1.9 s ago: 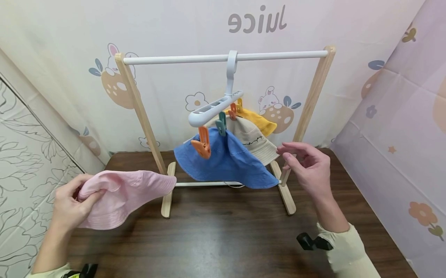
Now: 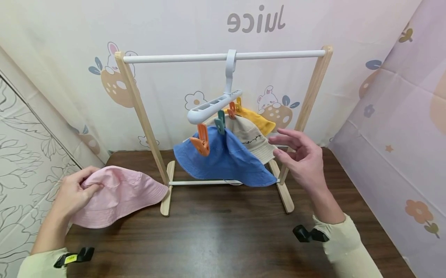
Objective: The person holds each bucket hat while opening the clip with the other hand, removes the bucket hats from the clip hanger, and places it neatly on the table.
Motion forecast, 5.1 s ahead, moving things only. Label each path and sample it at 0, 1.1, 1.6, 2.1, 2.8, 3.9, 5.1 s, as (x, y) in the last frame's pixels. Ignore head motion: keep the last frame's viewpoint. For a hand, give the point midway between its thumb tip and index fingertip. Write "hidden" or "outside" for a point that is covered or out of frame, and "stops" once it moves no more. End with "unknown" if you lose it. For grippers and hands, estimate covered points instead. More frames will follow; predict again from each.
pink bucket hat: (116, 195) (114, 198) (115, 198) (117, 197) (123, 193) (125, 187) (128, 186)
left hand: (106, 180) (108, 182) (110, 182) (112, 181) (117, 172) (125, 173) (129, 175)
right hand: (285, 140) (279, 141) (279, 141) (277, 141) (275, 142) unknown

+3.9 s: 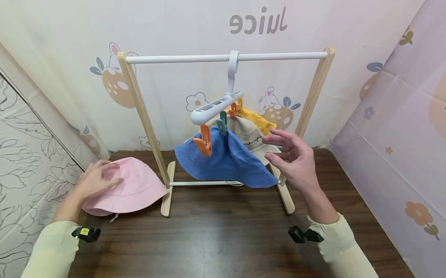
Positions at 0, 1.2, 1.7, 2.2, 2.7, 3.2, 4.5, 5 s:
pink bucket hat: (125, 188) (129, 187) (129, 195) (129, 199) stops
left hand: (125, 173) (129, 175) (133, 185) (134, 190) (136, 190) (136, 190) (142, 175) (143, 172)

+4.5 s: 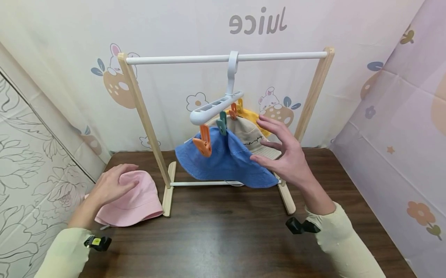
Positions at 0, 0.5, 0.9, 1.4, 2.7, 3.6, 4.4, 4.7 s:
left hand: (142, 175) (144, 172) (150, 171) (156, 170) (169, 164) (181, 159) (192, 153) (195, 150)
right hand: (263, 139) (261, 136) (260, 135) (260, 133) (252, 132) (247, 130) (241, 131) (241, 131)

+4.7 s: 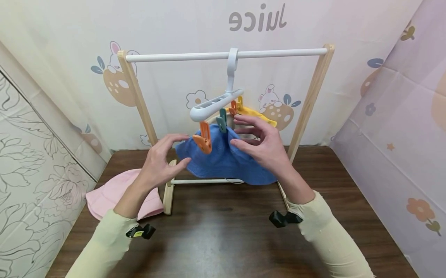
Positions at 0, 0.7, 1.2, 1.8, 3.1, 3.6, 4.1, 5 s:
blue bucket hat: (223, 158) (223, 158) (223, 158) (219, 157) (208, 151) stops
pale blue clip hanger: (220, 102) (220, 102) (220, 102) (220, 102) (220, 102) (220, 102) (220, 102) (208, 99)
left hand: (196, 148) (203, 143) (204, 145) (203, 149) (195, 148) stops
right hand: (241, 129) (240, 128) (237, 128) (235, 128) (230, 123) (226, 120) (220, 118) (214, 115)

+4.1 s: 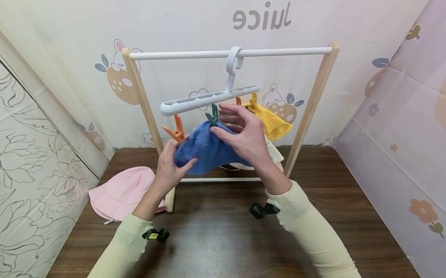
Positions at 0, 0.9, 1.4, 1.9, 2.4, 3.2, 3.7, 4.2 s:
left hand: (198, 148) (199, 148) (200, 148) (201, 150) (205, 153) stops
right hand: (223, 117) (218, 113) (217, 112) stops

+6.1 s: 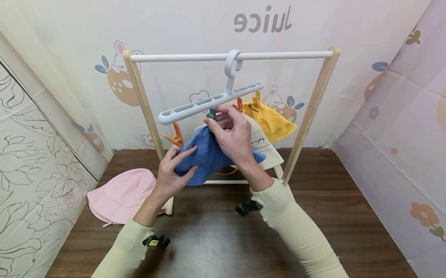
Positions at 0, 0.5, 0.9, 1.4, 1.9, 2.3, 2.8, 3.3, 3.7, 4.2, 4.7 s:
blue bucket hat: (206, 156) (206, 157) (206, 158) (206, 159) (205, 159) (206, 159) (205, 160) (204, 160) (204, 162) (203, 164) (201, 167)
left hand: (202, 158) (203, 158) (202, 160) (202, 161) (203, 162) (203, 162) (202, 164) (201, 165) (200, 167) (199, 169) (197, 172)

